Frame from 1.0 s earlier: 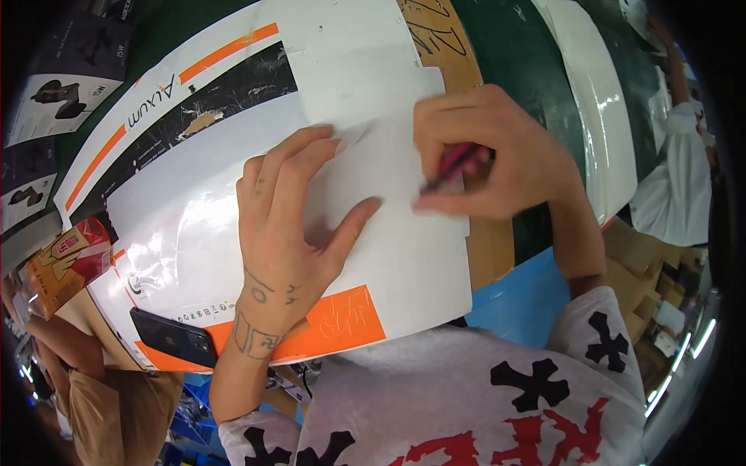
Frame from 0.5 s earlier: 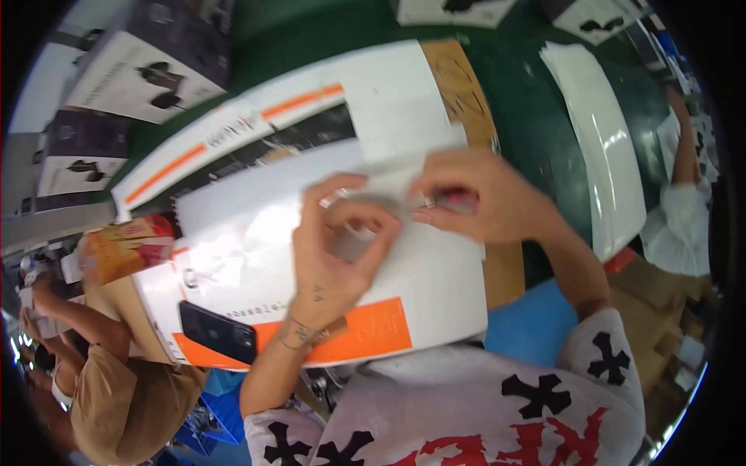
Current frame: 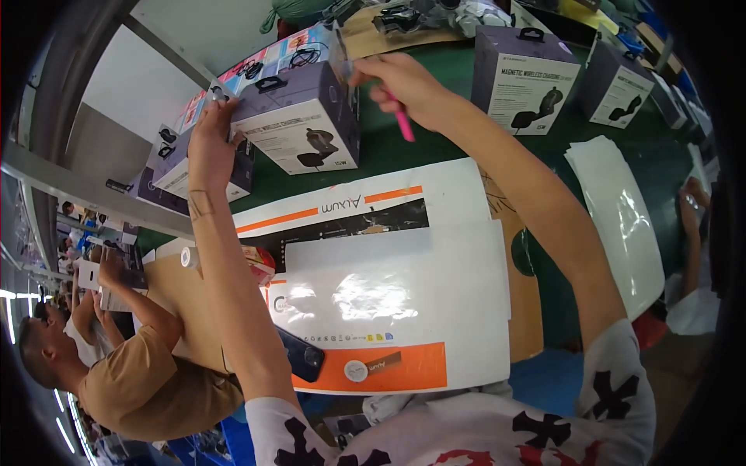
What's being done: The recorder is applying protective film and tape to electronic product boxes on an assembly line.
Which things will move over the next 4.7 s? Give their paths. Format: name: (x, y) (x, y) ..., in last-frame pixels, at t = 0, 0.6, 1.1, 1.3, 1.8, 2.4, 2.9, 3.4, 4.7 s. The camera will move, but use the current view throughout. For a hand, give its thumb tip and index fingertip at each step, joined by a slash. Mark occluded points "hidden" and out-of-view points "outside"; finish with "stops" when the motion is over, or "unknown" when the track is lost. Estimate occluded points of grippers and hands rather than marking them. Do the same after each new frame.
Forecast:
pink craft knife: (400, 116) (431, 153) (486, 236) (495, 241) (497, 252) (486, 295) (492, 280) (488, 237) (449, 276)
glossy translucent sticker sheet: (394, 283) (394, 283) (390, 286) (393, 287) (393, 287) (389, 285) (390, 283) (378, 278) (365, 292)
left hand: (214, 107)/(223, 108) (268, 112)/(275, 132) (439, 277)/(436, 262) (452, 278)/(443, 258) (449, 280)/(446, 262) (447, 278)/(441, 264) (441, 268)/(435, 249) (408, 252)/(386, 240) (409, 311)/(403, 303)
right hand: (357, 67)/(358, 85) (376, 116)/(392, 129) (478, 236)/(478, 232) (483, 244)/(490, 242) (475, 265)/(493, 253) (472, 307)/(489, 289) (474, 295)/(488, 281) (467, 242)/(471, 242) (440, 280)/(447, 276)

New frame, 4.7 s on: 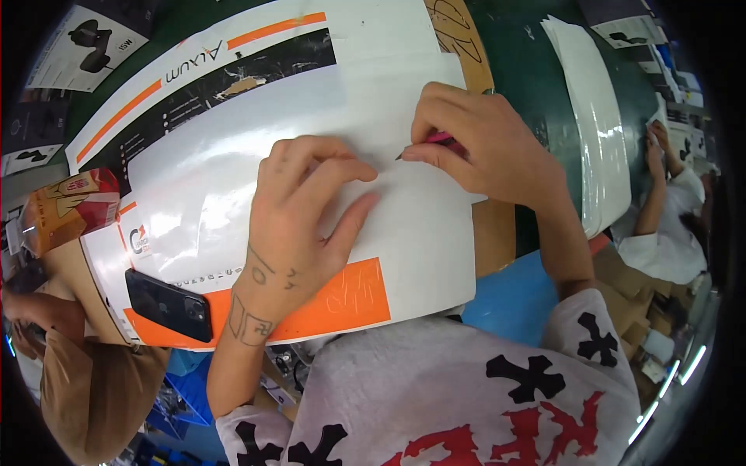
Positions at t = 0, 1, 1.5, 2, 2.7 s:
pink craft knife: (436, 140) (477, 213) (455, 172) outside (426, 93)
glossy translucent sticker sheet: (286, 175) (303, 158) (294, 176) (302, 172) (282, 189)
left hand: (371, 201)/(359, 186) (373, 224)/(377, 198) (343, 200)/(323, 129) unknown
right hand: (417, 145)/(433, 140) (454, 223)/(472, 196) (425, 170)/(439, 166) unknown

